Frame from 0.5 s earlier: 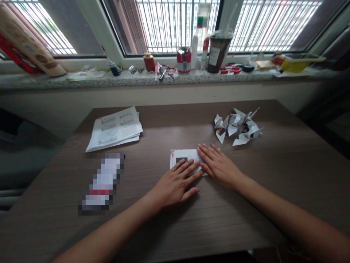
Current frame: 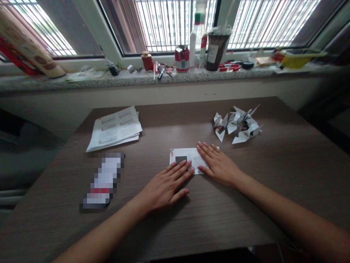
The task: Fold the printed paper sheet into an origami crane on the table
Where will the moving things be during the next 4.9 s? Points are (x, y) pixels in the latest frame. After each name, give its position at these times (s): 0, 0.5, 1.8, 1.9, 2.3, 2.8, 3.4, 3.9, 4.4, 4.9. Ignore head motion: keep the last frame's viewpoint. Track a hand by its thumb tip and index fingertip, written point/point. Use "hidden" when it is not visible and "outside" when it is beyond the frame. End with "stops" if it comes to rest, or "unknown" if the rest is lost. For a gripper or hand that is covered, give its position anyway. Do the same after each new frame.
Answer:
printed paper sheet being folded: (195, 161) (194, 161) (189, 160) (189, 160) (189, 160) (188, 161) (189, 160) (189, 160) (187, 156) (187, 158)
left hand: (189, 193)/(196, 171) (176, 197)/(184, 175) (196, 190)/(206, 178) (196, 191)/(206, 179) (196, 191)/(206, 178) (196, 186)/(204, 177) (190, 181)/(197, 170) (190, 181)/(196, 172) (191, 181)/(197, 165) (187, 179)/(190, 161)
right hand: (199, 167)/(195, 147) (199, 167)/(194, 147) (199, 150)/(199, 151) (198, 145)/(198, 146) (196, 133)/(197, 135) (197, 139)/(198, 139) (203, 164)/(204, 163) (207, 187)/(208, 186) (204, 173)/(200, 169) (201, 172)/(194, 165)

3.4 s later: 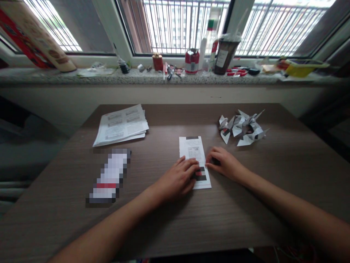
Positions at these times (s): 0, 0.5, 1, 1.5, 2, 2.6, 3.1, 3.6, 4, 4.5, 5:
printed paper sheet being folded: (194, 160) (194, 160) (192, 156) (192, 157) (192, 158) (194, 155) (193, 151) (189, 153) (186, 154) stops
left hand: (195, 180)/(202, 170) (195, 180)/(201, 172) (196, 180)/(202, 165) (192, 178)/(195, 161) (188, 178)/(191, 157) (191, 179)/(196, 162) (190, 172)/(194, 159) (190, 173)/(191, 161) (190, 172)/(194, 162) (189, 169)/(194, 162) (190, 171)/(196, 163)
right hand: (207, 165)/(208, 164) (211, 187)/(213, 186) (210, 173)/(205, 169) (206, 172)/(199, 165) (205, 174)/(199, 165) (206, 173)/(199, 163) (203, 182)/(194, 171) (212, 169)/(204, 161) (209, 173)/(201, 165) (213, 166)/(206, 162) (214, 164)/(207, 163)

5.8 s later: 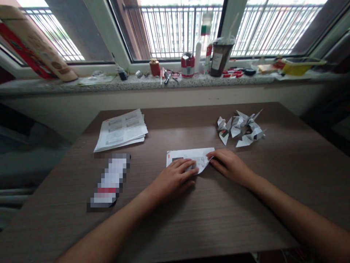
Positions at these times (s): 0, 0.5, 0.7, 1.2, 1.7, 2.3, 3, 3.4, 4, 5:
left hand: (193, 183)/(199, 171) (193, 184)/(198, 175) (193, 184)/(198, 176) (193, 184)/(199, 173) (193, 185)/(199, 175) (194, 188)/(200, 173) (189, 188)/(200, 175) (190, 190)/(200, 176) stops
right hand: (212, 162)/(207, 159) (201, 154)/(200, 151) (198, 153)/(198, 151) (198, 154)/(197, 151) (198, 154)/(196, 152) (199, 163)/(192, 158) (201, 165)/(194, 160) (200, 165)/(194, 160) (200, 165)/(196, 163) (198, 166)/(195, 160)

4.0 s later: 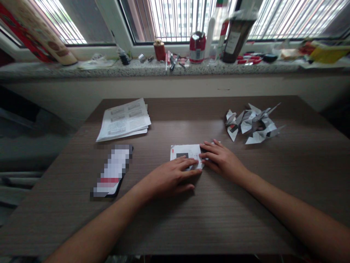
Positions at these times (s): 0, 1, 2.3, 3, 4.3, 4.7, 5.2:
right hand: (204, 161)/(200, 158) (203, 161)/(199, 155) (203, 161)/(199, 156) (202, 161)/(195, 150) (204, 161)/(195, 150) (204, 159)/(196, 151) (205, 166)/(208, 168)

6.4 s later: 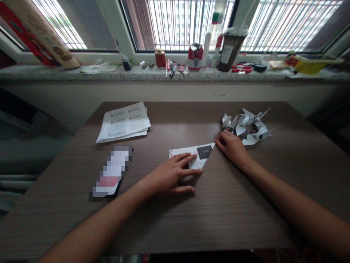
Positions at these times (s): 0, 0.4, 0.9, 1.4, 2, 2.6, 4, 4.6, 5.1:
printed paper sheet being folded: (191, 156) (191, 156) (192, 156) (192, 156) (189, 156) (189, 157) (190, 157) (185, 153) (183, 150)
left hand: (194, 193)/(203, 172) (194, 192)/(203, 172) (194, 192)/(203, 172) (194, 191)/(202, 171) (193, 191)/(202, 174) (194, 191)/(203, 175) (193, 190)/(202, 174) (192, 178)/(198, 164) (190, 170)/(193, 164)
right hand: (216, 140)/(218, 143) (207, 175)/(198, 157) (211, 164)/(205, 146) (212, 158)/(210, 138) (199, 166)/(192, 149) (201, 160)/(196, 143) (206, 171)/(197, 156) (211, 166)/(204, 156) (210, 164)/(203, 158)

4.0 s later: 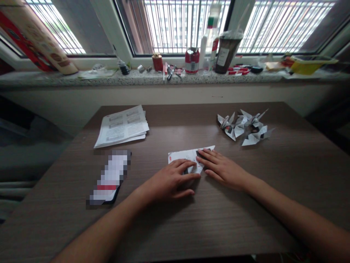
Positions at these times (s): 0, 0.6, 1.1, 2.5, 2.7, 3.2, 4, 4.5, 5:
printed paper sheet being folded: (189, 160) (184, 156) (182, 154) (197, 153) (195, 150) (195, 156) (196, 161) (194, 157) (195, 157)
left hand: (193, 194)/(202, 178) (192, 182)/(197, 167) (189, 173)/(192, 167) (185, 163)/(188, 162) (181, 158)/(183, 159) (181, 156)/(180, 156) (184, 164)/(190, 161) (188, 171)/(190, 160) (188, 171)/(190, 162)
right hand: (206, 174)/(196, 159) (210, 169)/(203, 159) (210, 167)/(202, 161) (212, 160)/(208, 147) (212, 160)/(208, 154) (212, 157)/(208, 152) (211, 159)/(207, 151) (211, 179)/(203, 172) (214, 174)/(204, 170)

